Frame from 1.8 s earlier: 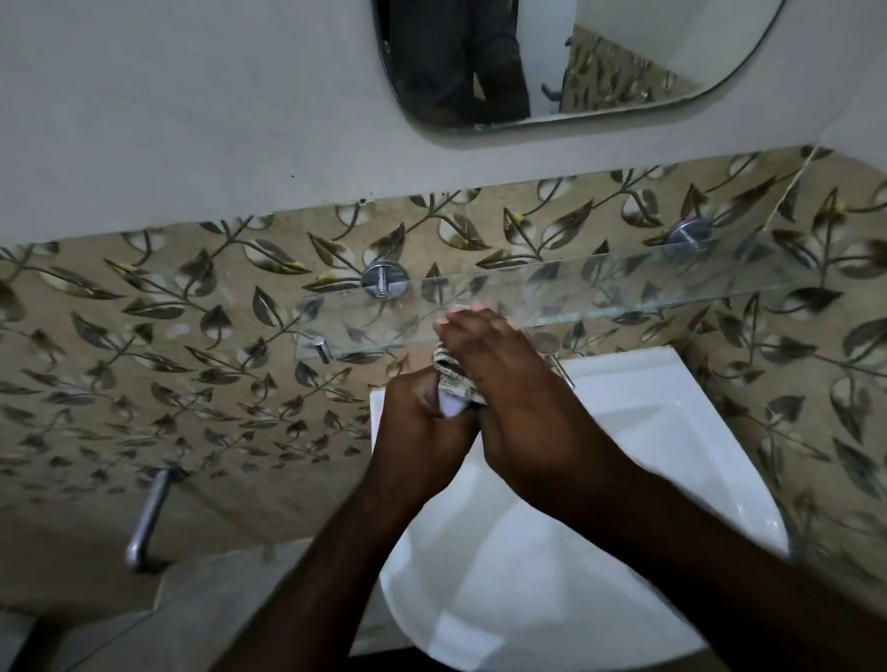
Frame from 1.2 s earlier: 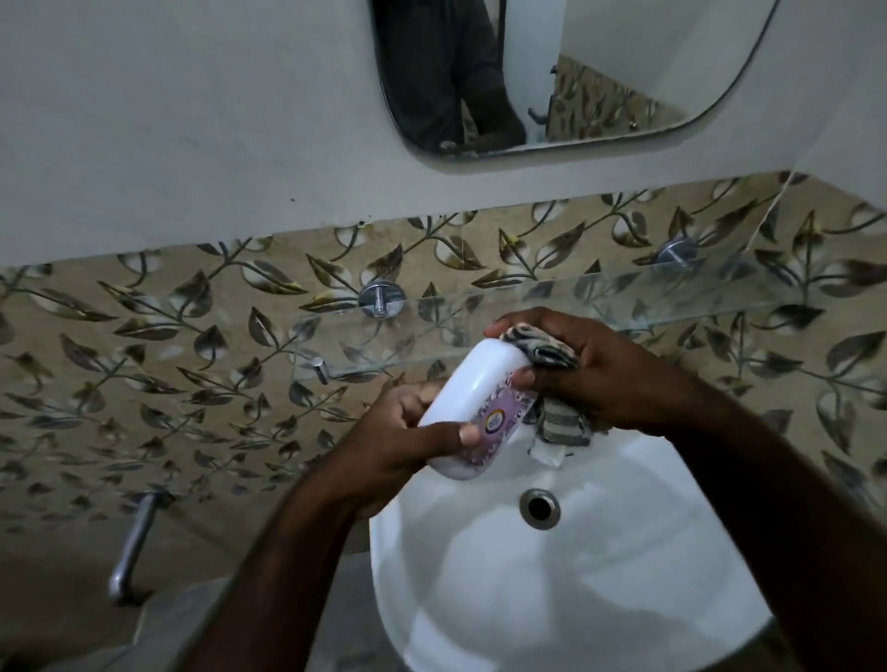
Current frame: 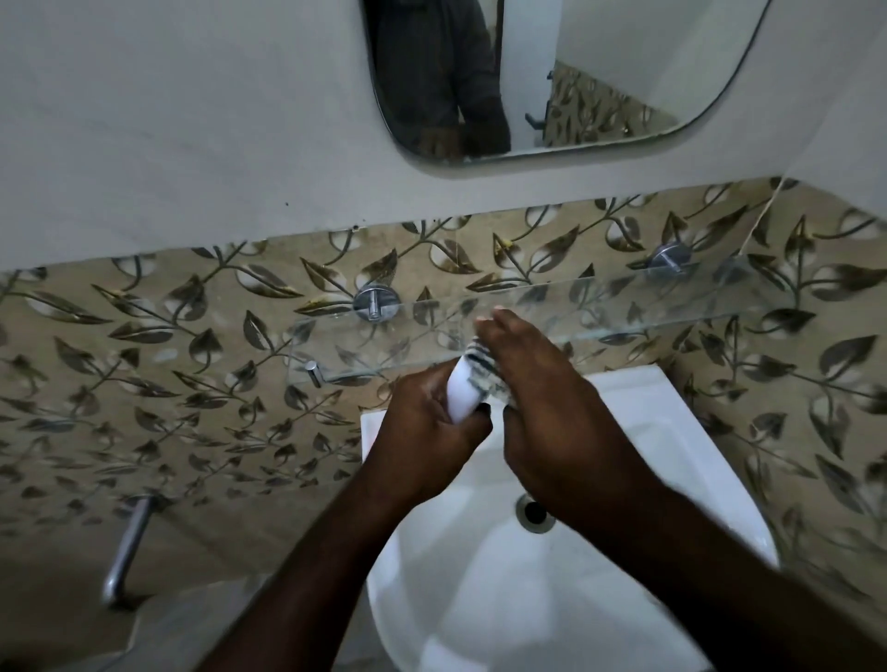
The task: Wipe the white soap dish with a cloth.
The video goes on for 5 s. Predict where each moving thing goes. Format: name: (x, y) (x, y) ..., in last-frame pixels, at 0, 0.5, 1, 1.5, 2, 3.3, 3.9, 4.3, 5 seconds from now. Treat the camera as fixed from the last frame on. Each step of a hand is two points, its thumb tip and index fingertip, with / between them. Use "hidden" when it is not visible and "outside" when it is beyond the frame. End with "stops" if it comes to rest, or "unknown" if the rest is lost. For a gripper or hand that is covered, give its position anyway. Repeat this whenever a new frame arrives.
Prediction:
white soap dish: (464, 389) (457, 379) (464, 370) (473, 356) (448, 353) (468, 319) (471, 265) (494, 311) (495, 277)
checkered cloth: (486, 374) (529, 430) (539, 444) (554, 353) (455, 302) (501, 277) (492, 298) (519, 303) (525, 307)
left hand: (489, 407)/(496, 401) (478, 374)/(464, 326) (443, 303)/(457, 319) (437, 291)/(471, 281) (414, 288)/(472, 278) (434, 261)/(463, 245) (448, 240)/(484, 225) (471, 254)/(507, 239) (428, 239)/(518, 264)
right hand: (505, 369)/(479, 324) (498, 392)/(472, 348) (497, 373)/(506, 363) (545, 301)/(543, 288) (462, 330)/(447, 265) (507, 298)/(506, 238) (473, 337)/(465, 269) (524, 320)/(520, 271) (510, 344)/(487, 295)

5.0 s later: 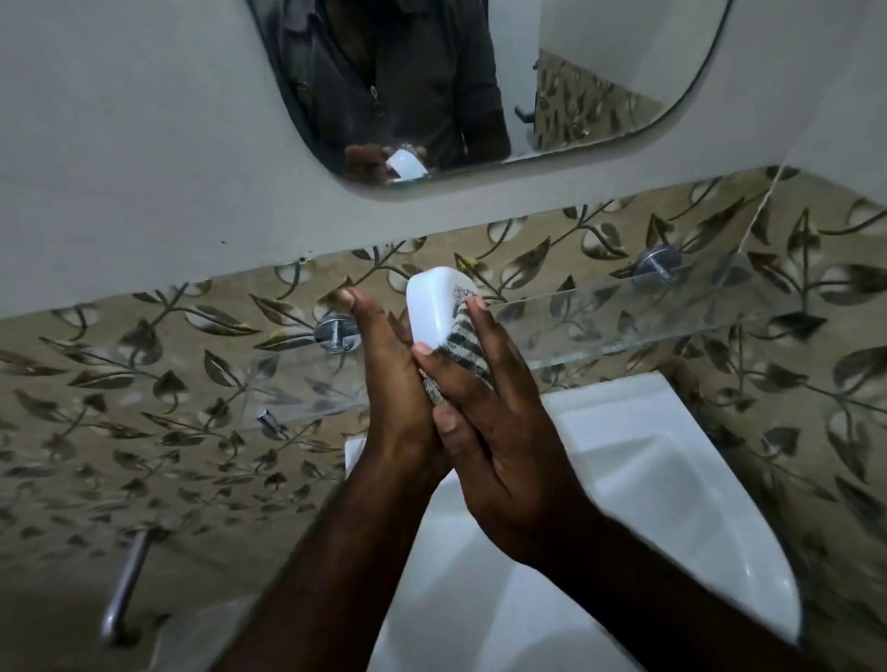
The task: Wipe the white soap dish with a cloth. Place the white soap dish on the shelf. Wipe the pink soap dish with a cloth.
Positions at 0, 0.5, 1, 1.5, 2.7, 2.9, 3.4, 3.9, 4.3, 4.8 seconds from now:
white soap dish: (439, 312) (504, 331) (554, 319) (627, 293) (598, 306) stops
checkered cloth: (462, 353) (522, 435) (581, 403) (652, 409) (465, 515) (466, 530) (485, 550) (514, 561) (522, 571) (509, 567)
pink slotted soap dish: (413, 466) (413, 466) (413, 466) (413, 466) (413, 466) (413, 466) (407, 456) (427, 494) (435, 486) (453, 494)
left hand: (346, 283)/(467, 294) (518, 308)/(495, 256) (576, 333)/(579, 266) (656, 307)/(620, 248) (404, 498)/(369, 463) (401, 506)/(363, 438) (434, 501)/(390, 467) (406, 487)/(445, 502) (421, 486)/(430, 500) (481, 530)/(409, 483)
right hand: (444, 398)/(419, 340) (517, 291)/(462, 316) (650, 291)/(549, 290) (664, 371)/(633, 355) (442, 482)/(441, 481) (447, 499)/(452, 454) (449, 490)/(446, 497) (480, 511)/(479, 520) (490, 513)/(486, 525) (471, 496)/(469, 516)

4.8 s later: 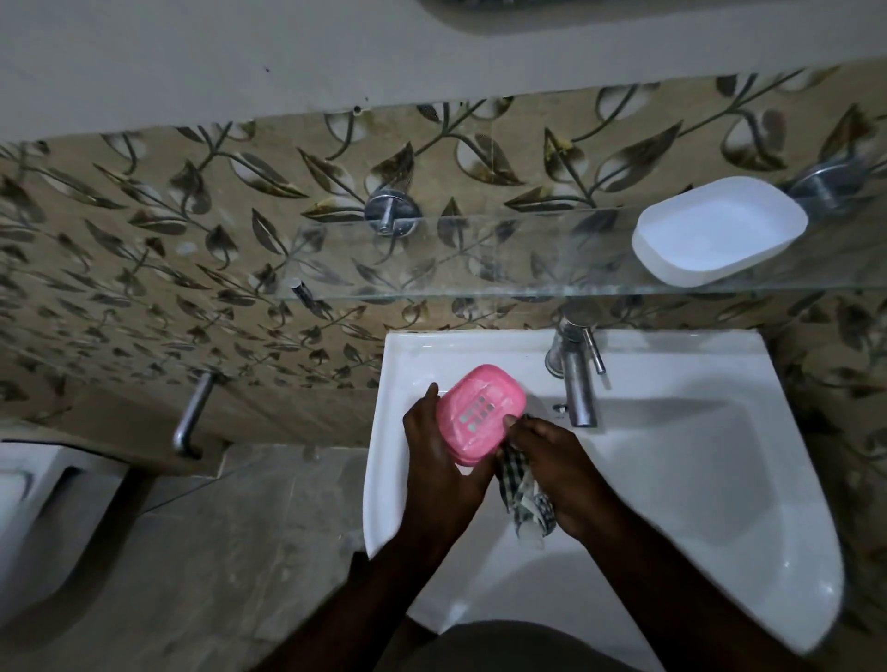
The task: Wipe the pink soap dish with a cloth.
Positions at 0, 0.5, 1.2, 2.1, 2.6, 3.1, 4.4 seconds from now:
checkered cloth: (524, 492) (536, 485) (588, 405) (504, 390) (566, 408) (546, 410) (493, 451)
pink slotted soap dish: (480, 413) (466, 425) (482, 404) (498, 417) (505, 423) (509, 431) (510, 386)
left hand: (503, 451)/(438, 388) (436, 365)/(495, 392) (471, 375)/(508, 343) unknown
right hand: (500, 416)/(494, 435) (500, 409)/(486, 422) (568, 381)/(569, 355) (516, 396)/(504, 387) (545, 386)/(540, 359) (517, 395)/(522, 371) (494, 452)/(478, 453)

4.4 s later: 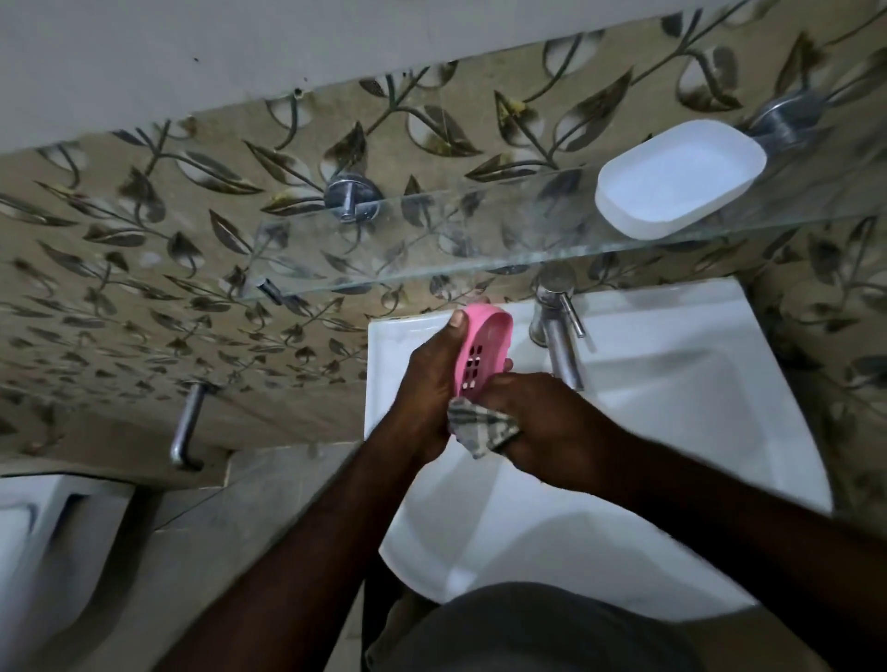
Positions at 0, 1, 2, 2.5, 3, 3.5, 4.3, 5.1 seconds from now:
checkered cloth: (480, 425) (504, 422) (516, 339) (503, 365) (508, 384) (510, 386) (467, 415) (480, 431)
pink slotted soap dish: (480, 358) (474, 356) (479, 352) (468, 348) (469, 334) (468, 359) (448, 359) (451, 365)
left hand: (465, 313)/(491, 325) (441, 317)/(508, 347) (470, 293)/(517, 305) (447, 293)/(500, 309) (440, 288)/(496, 309) (444, 304)/(487, 317) (413, 309)/(474, 332) (412, 311)/(470, 331)
right hand: (481, 426)/(464, 429) (469, 420)/(467, 406) (489, 305)/(483, 298) (470, 334)/(464, 325) (475, 345)/(466, 346) (475, 352)/(467, 354) (471, 419)/(469, 427) (502, 434)/(462, 416)

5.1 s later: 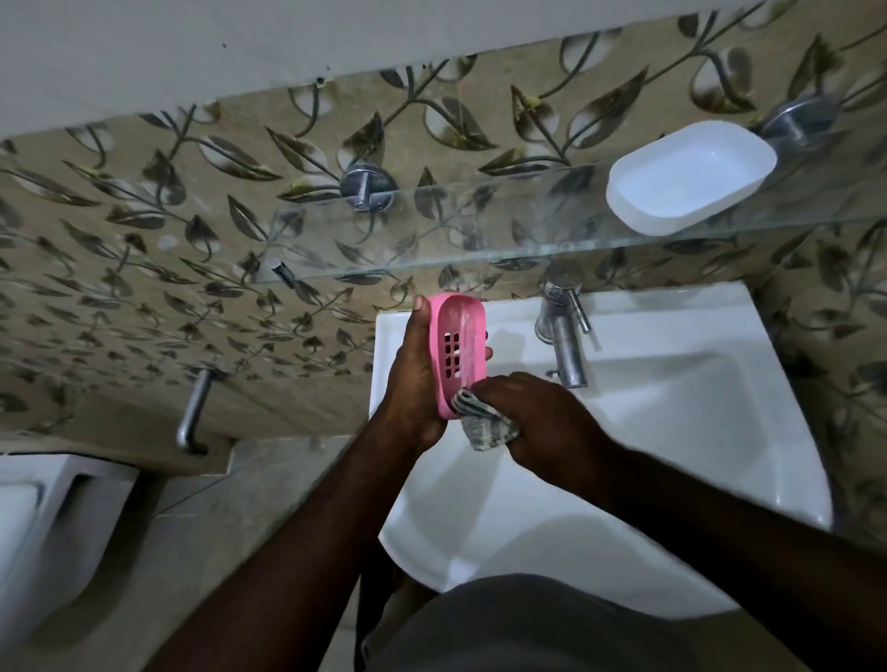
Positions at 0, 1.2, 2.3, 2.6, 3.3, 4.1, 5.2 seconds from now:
checkered cloth: (484, 420) (481, 391) (465, 412) (489, 394) (475, 401) (479, 378) (487, 415)
pink slotted soap dish: (457, 355) (459, 359) (447, 354) (452, 360) (441, 348) (435, 343) (437, 353)
left hand: (422, 300)/(477, 323) (443, 318)/(483, 332) (434, 332)/(454, 299) (448, 333)/(459, 307) (433, 328)/(458, 305) (398, 300)/(447, 307) (414, 307)/(470, 321)
right hand: (505, 423)/(466, 405) (471, 403)/(478, 404) (463, 422)/(437, 390) (496, 400)/(466, 376) (473, 397)/(453, 373) (491, 388)/(472, 374) (503, 407)/(460, 388)

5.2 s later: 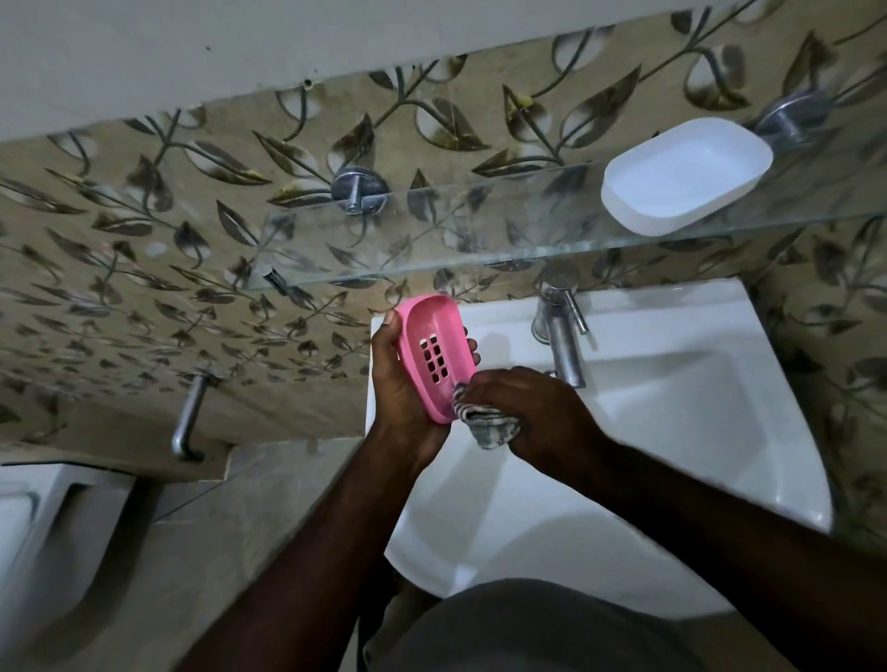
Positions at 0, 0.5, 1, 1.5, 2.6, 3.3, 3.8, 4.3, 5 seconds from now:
checkered cloth: (485, 420) (479, 419) (481, 418) (478, 424) (544, 412) (529, 409) (521, 404) (489, 377) (476, 394)
pink slotted soap dish: (434, 358) (433, 358) (436, 364) (437, 364) (451, 369) (435, 383) (454, 390) (479, 400) (465, 387)
left hand: (409, 312)/(467, 324) (407, 312)/(466, 326) (413, 311)/(467, 332) (415, 307)/(465, 332) (411, 320)/(476, 336) (394, 332)/(457, 350) (424, 330)/(465, 335) (458, 336)/(501, 354) (447, 318)/(493, 333)
right hand: (501, 411)/(458, 392) (496, 415)/(461, 399) (495, 417)/(464, 405) (492, 406)/(456, 396) (531, 369)/(506, 366) (517, 370)/(511, 366) (499, 372)/(501, 371) (495, 385)/(469, 349) (472, 401)/(443, 377)

